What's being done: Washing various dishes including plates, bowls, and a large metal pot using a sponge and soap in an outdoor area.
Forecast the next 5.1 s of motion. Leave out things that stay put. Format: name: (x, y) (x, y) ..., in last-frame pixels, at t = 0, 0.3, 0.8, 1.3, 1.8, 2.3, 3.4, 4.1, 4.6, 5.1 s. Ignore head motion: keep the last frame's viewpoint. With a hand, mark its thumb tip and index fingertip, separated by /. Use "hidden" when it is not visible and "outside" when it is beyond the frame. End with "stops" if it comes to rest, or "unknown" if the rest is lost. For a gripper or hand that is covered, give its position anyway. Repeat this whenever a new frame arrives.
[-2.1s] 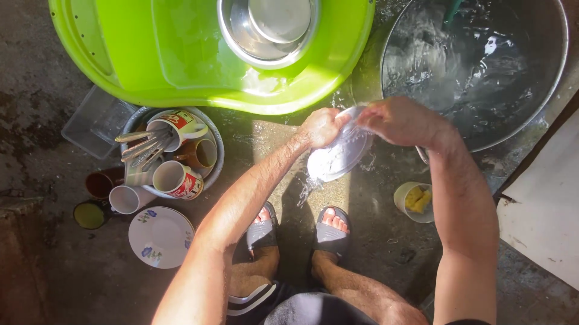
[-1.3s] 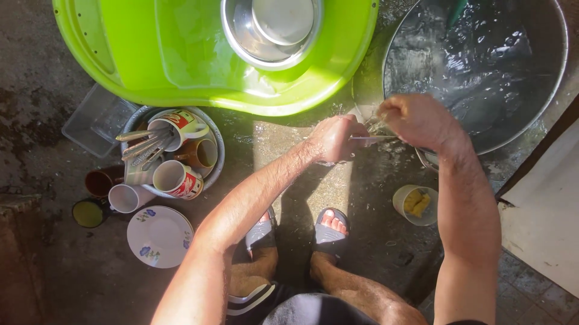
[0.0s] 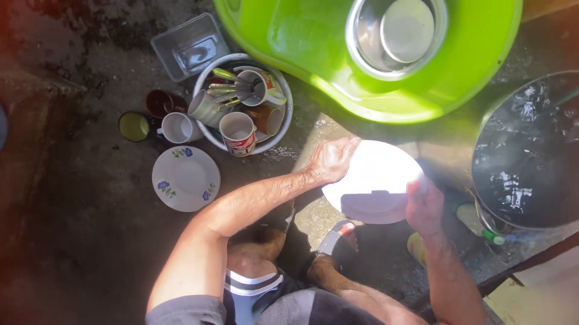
blue and pink patterned plate: (374, 181) (348, 185) (173, 209) (185, 193) (203, 185) stops
small white bowl: (407, 31) (407, 31) (407, 31) (407, 31) (407, 31) (407, 31) (433, 153) (406, 214) (388, 199) (408, 201)
dish soap bottle with green cap: (478, 223) (478, 223) (478, 223) (478, 223) (478, 223) (478, 223) (478, 223) (478, 223) (520, 268) (425, 296)
left hand: (357, 141)/(349, 153) (319, 143)/(319, 158) (176, 230)/(179, 220) (195, 210)/(200, 219) (268, 199)/(268, 193) (312, 196)/(317, 194) (394, 157)/(394, 147) (404, 202)/(405, 186) (368, 193)/(367, 201) (392, 202)/(397, 185)
right hand: (412, 181)/(404, 178) (382, 197)/(405, 207) (206, 203)/(206, 178) (215, 184)/(232, 183) (330, 193)/(333, 198) (439, 84)/(433, 96) (441, 173)/(449, 180) (458, 277)/(466, 280) (499, 261)/(504, 261) (407, 279)/(400, 278)

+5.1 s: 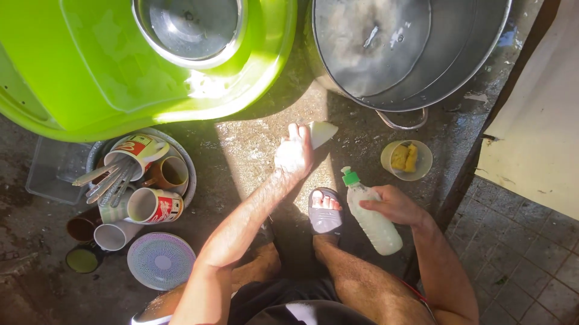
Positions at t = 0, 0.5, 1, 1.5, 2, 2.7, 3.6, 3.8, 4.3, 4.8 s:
small white bowl: (315, 135) (333, 138) (315, 134) (320, 141) (325, 141) (315, 144) (326, 154) (327, 154) (314, 149) (309, 145)
dish soap bottle with green cap: (373, 215) (374, 209) (372, 232) (368, 214) (371, 217) (433, 114) (425, 113) stops
yellow sponge: (404, 158) (404, 158) (404, 158) (404, 158) (404, 158) (404, 158) (396, 159) (329, 140) (318, 155) (306, 156)
left hand: (308, 146)/(298, 129) (318, 150)/(319, 150) (320, 147)/(315, 123) (300, 149)/(300, 148) (308, 151)/(310, 151) (298, 157)/(302, 148) (308, 166)/(310, 142) (320, 152)/(316, 130) (302, 137)/(307, 128) (298, 131)/(286, 114)
right hand: (361, 205)/(360, 206) (360, 200)/(361, 206) (356, 221)/(355, 223) (356, 200)/(355, 205) (357, 205)/(357, 210) (412, 103)/(426, 100) (389, 164)/(392, 160) (321, 148)/(332, 137) (315, 153)/(318, 152) (303, 176)/(311, 163)

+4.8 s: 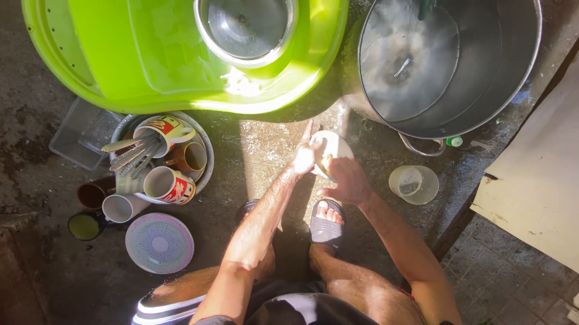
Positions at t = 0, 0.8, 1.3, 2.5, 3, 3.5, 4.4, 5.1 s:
small white bowl: (330, 153) (332, 166) (334, 165) (341, 165) (349, 175) (351, 163) (334, 180) (334, 176)
yellow sponge: (327, 162) (348, 146) (359, 150) hidden hidden hidden (334, 178) (360, 174)
left hand: (322, 138)/(312, 121) (328, 147)/(333, 157) (321, 146)/(329, 149) (329, 147)/(336, 146) (329, 150)/(333, 148) (322, 150)/(329, 142) (321, 169)/(336, 161) (317, 166)/(328, 161)
right hand: (323, 180)/(331, 170) (337, 152)/(342, 153) (345, 151)/(350, 154) (347, 152)/(355, 163) (350, 139)/(356, 149) (380, 159)/(371, 152) (333, 190)/(332, 181) (358, 185)/(355, 178)

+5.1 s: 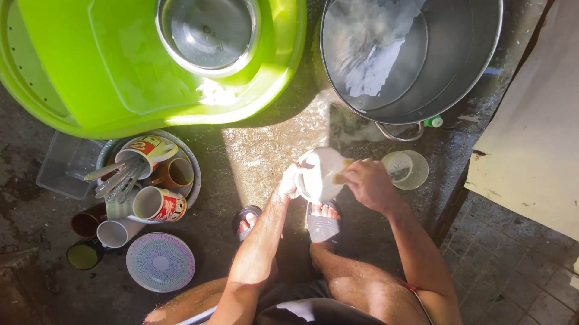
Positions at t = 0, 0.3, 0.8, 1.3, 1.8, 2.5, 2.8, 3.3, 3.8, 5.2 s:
small white bowl: (321, 175) (323, 171) (323, 143) (319, 130) (324, 128) (317, 143) (308, 141) (299, 152) (322, 119) (315, 122)
yellow sponge: (343, 172) (392, 172) stops
left hand: (303, 168)/(314, 161) (302, 168)/(310, 164) (301, 138)/(304, 129) (300, 134)/(309, 114) (330, 126)/(326, 121) (297, 134)/(301, 117) (295, 141)/(304, 137) (291, 153)/(298, 144) (305, 101)/(314, 103) (316, 119)/(314, 110)
right hand: (343, 183)/(339, 176) (410, 169)/(418, 155) (388, 69)/(383, 86) (379, 52)/(378, 52) (338, 118)/(349, 124) (338, 105)/(337, 114) (309, 173)/(313, 159) (375, 54)/(378, 56) (320, 120)/(327, 125) (323, 112)/(319, 106)

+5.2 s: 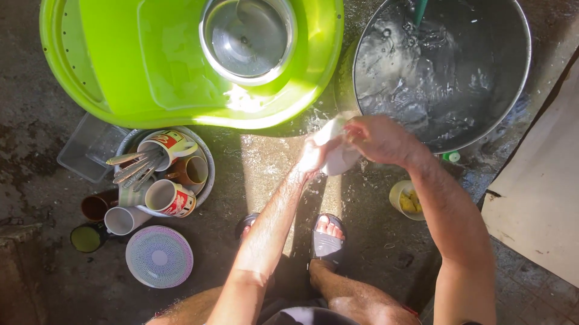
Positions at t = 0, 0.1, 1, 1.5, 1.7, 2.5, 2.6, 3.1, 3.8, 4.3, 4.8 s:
small white bowl: (337, 144) (336, 148) (331, 158) (324, 173) (329, 154) (344, 142) (341, 142) (335, 135) (343, 139) (341, 143) (337, 138)
left hand: (339, 141)/(336, 133) (333, 135)/(329, 131) (339, 188)/(339, 177) (299, 172)/(322, 157) (303, 168)/(319, 168) (320, 135)/(338, 132) (318, 134)/(337, 131) (350, 152)/(325, 117) (322, 148)/(326, 137) (320, 145)/(323, 129) (333, 141)/(337, 119)
right hand: (350, 136)/(346, 130) (389, 98)/(387, 100) (338, 167)/(351, 149) (338, 164)/(356, 166) (301, 195)/(309, 164) (363, 138)/(356, 147) (349, 145)/(347, 146) (392, 114)/(387, 130) (407, 95)/(401, 113) (447, 73)/(443, 75) (352, 141)/(361, 138)

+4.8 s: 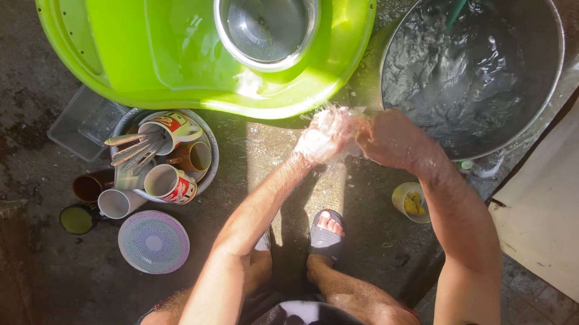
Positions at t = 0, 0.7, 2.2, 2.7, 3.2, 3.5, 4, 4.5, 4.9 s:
small white bowl: (346, 134) (352, 141) (217, 187) (170, 238) (165, 264) stops
stainless steel bowl: (266, 21) (266, 21) (266, 21) (266, 21) (266, 21) (266, 21) (295, 20) (280, 58) (323, 179)
left hand: (340, 136)/(347, 114) (333, 133)/(328, 122) (209, 182)/(198, 172) (183, 245)/(183, 242) (155, 265)/(143, 274) (157, 242)/(146, 243) (227, 218)/(224, 211) (205, 209)/(198, 200) (274, 220)/(276, 205)
right hand: (363, 138)/(371, 136) (371, 131)/(362, 133) (239, 177)/(217, 165) (166, 234)/(180, 224) (175, 243)/(187, 236) (215, 177)/(220, 178) (322, 44)/(329, 47) (329, 86)/(330, 79) (393, 191)/(394, 155)

